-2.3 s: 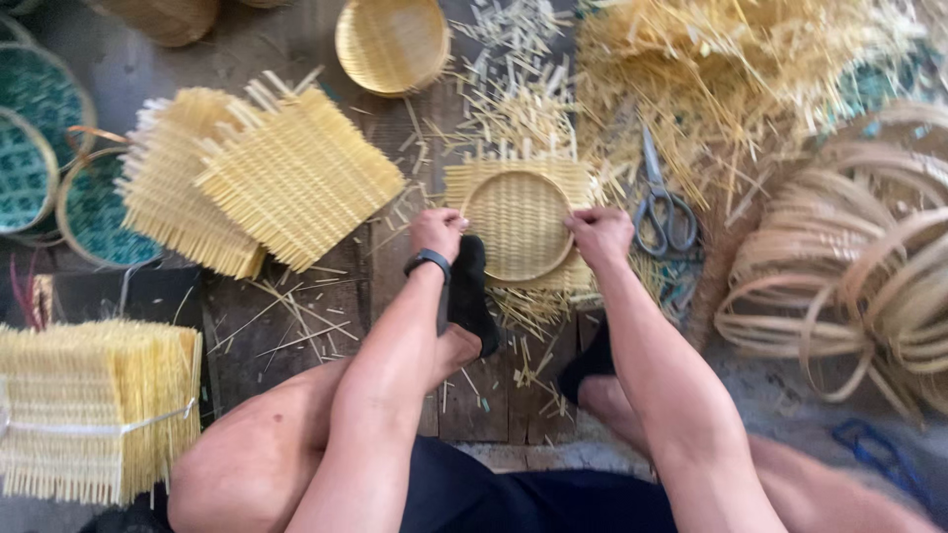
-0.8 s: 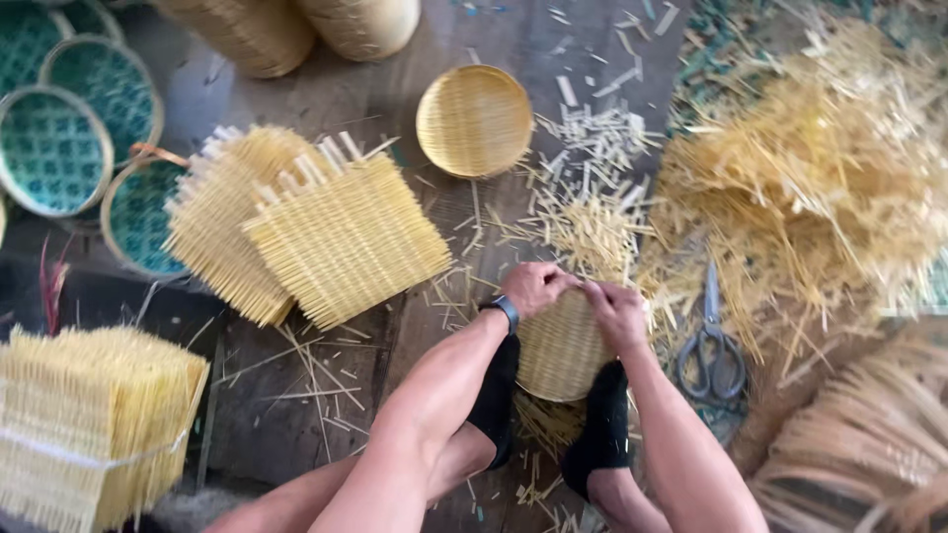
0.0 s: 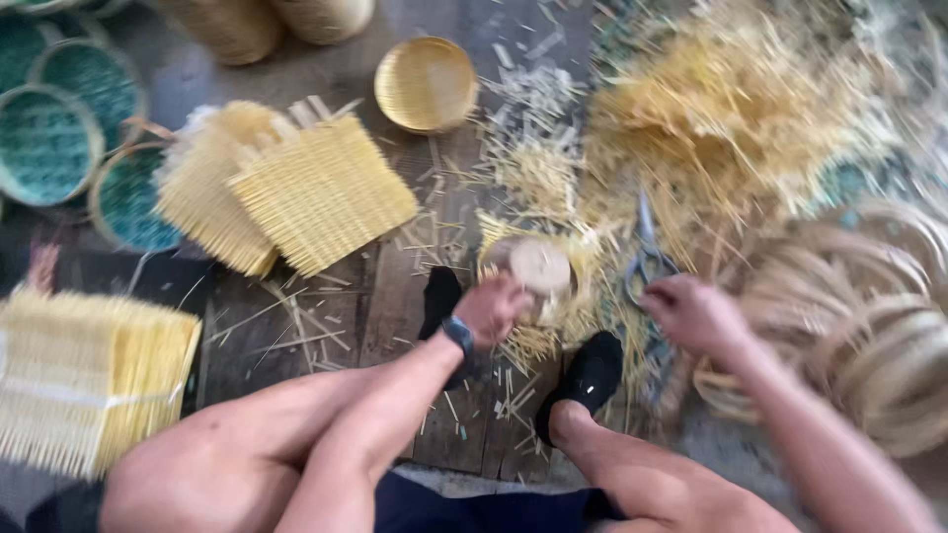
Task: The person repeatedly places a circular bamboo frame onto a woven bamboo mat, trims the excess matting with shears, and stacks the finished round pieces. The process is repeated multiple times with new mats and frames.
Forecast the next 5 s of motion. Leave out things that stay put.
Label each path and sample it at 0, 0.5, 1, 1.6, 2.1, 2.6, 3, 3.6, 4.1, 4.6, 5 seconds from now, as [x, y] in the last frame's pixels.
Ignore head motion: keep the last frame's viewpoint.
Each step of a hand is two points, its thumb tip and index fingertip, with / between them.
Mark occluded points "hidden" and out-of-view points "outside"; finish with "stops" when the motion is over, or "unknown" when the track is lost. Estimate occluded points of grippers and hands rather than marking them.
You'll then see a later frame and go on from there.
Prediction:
metal shears: [647, 255] [647, 255] [661, 251] [666, 292] [629, 303] [634, 293] [632, 287] [636, 288] [640, 297] stops
round wooden mold: [533, 275] [541, 284] [546, 282] [547, 267] [554, 279] [550, 281] [551, 281] [565, 289] stops
woven bamboo mat: [533, 281] [554, 278] [548, 277] [550, 266] [556, 275] [550, 275] hidden hidden hidden hidden hidden
left hand: [518, 308]/[530, 297] [489, 274]/[490, 252] [556, 291]/[533, 249] [569, 301]/[548, 240] [559, 318]/[567, 258] [563, 322]/[554, 255] [565, 314]/[545, 249] [566, 321]/[577, 260] [583, 321]/[570, 257] [578, 320]/[570, 257] [586, 318]/[566, 255]
right hand: [645, 300]/[654, 288] [513, 314]/[518, 265] [625, 274]/[643, 255] [652, 328]/[675, 315] [625, 321]/[658, 320] [626, 309]/[657, 300] [632, 308]/[654, 290] [640, 305]/[672, 295] [652, 311]/[667, 302] [643, 313]/[667, 300] [642, 311]/[667, 299]

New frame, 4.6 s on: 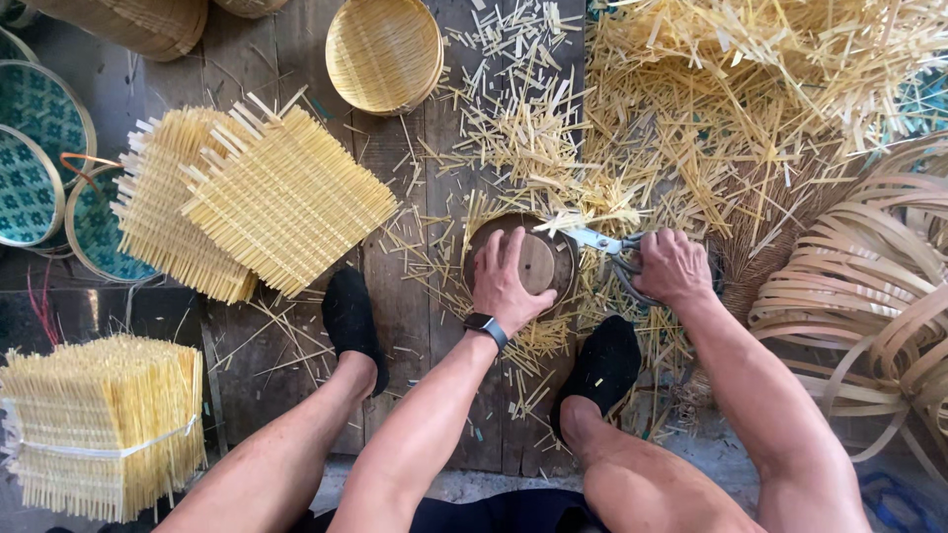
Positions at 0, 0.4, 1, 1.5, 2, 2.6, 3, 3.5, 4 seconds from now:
metal shears: [613, 247] [612, 249] [600, 247] [622, 235] [670, 224] stops
round wooden mold: [521, 265] [517, 265] [520, 272] [522, 272] [536, 280] [538, 278] [539, 277] [544, 262] [568, 263]
circular bamboo frame: hidden hidden hidden hidden [537, 278] [539, 276] [540, 276] [545, 262] [550, 258]
left hand: [543, 296]/[519, 230] [551, 294]/[513, 231] [540, 310]/[531, 241] [537, 303]/[536, 243] [523, 234]/[517, 224] [495, 259]/[485, 255] [489, 263]/[488, 263] [513, 297]/[516, 304] [513, 260]/[514, 245]
right hand: [620, 263]/[645, 242] [618, 262]/[644, 241] [613, 262]/[641, 243] [629, 252]/[652, 254] [584, 259]/[590, 249] [586, 285]/[584, 286] [591, 286]/[587, 288] [578, 290]/[585, 284] [584, 279]/[598, 249]

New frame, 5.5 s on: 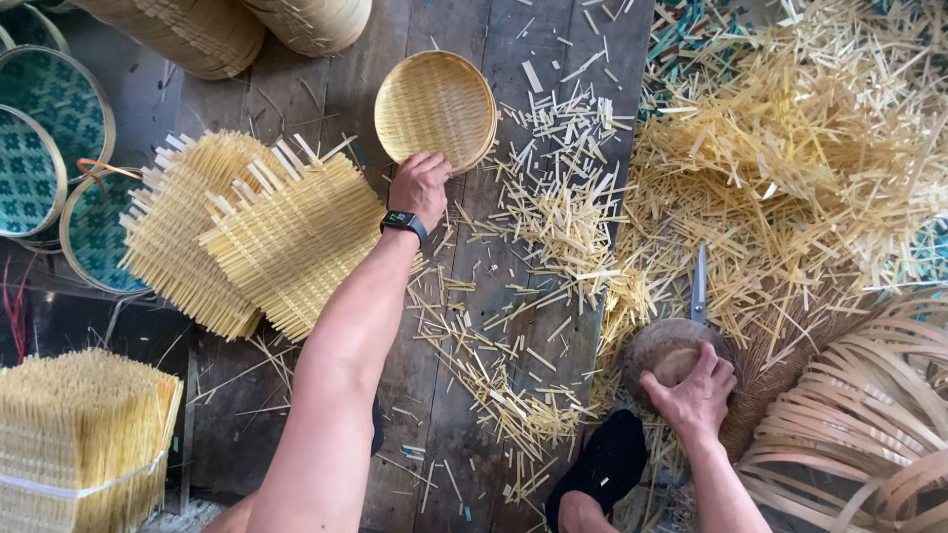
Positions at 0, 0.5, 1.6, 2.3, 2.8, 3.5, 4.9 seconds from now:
round wooden mold: [674, 363] [610, 361] [500, 360] [500, 360] [500, 360] [500, 360] hidden
woven bamboo mat: [434, 113] [415, 132] stops
circular bamboo frame: [434, 113] [415, 132] stops
woven bamboo mat: [293, 241] [293, 241] [271, 223] [224, 244] [196, 281] [281, 340] [281, 340]
woven bamboo mat: hidden hidden [224, 399] [224, 399] [224, 399] [147, 392] [573, 400]
left hand: [440, 178]/[447, 166] [525, 310]/[516, 290] [265, 293]/[261, 281] [199, 275]/[192, 269] [261, 316]/[224, 284] [215, 315]/[208, 276] [468, 338]/[464, 318]
right hand: [645, 380]/[701, 343] [659, 358]/[637, 326] [584, 376]/[571, 375] [592, 376]/[579, 375] [587, 383]/[575, 383] [592, 384]/[583, 384] [651, 376]/[677, 363]

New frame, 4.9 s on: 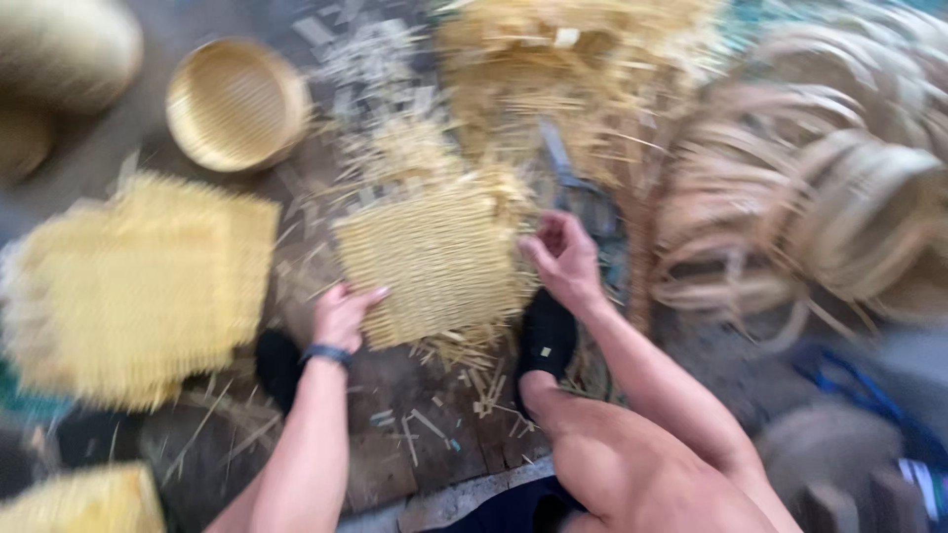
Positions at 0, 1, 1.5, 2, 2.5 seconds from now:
woven bamboo mat: [430, 262] [438, 292] stops
circular bamboo frame: hidden [919, 183] outside [485, 226] [469, 231]
left hand: [383, 292]/[374, 278] [311, 269]/[276, 266] [430, 256]/[432, 233] [365, 239]/[401, 239] [368, 249]/[397, 274]
right hand: [532, 238]/[550, 218] [939, 203]/[917, 213] outside [546, 120]/[532, 165] [543, 127]/[535, 177]

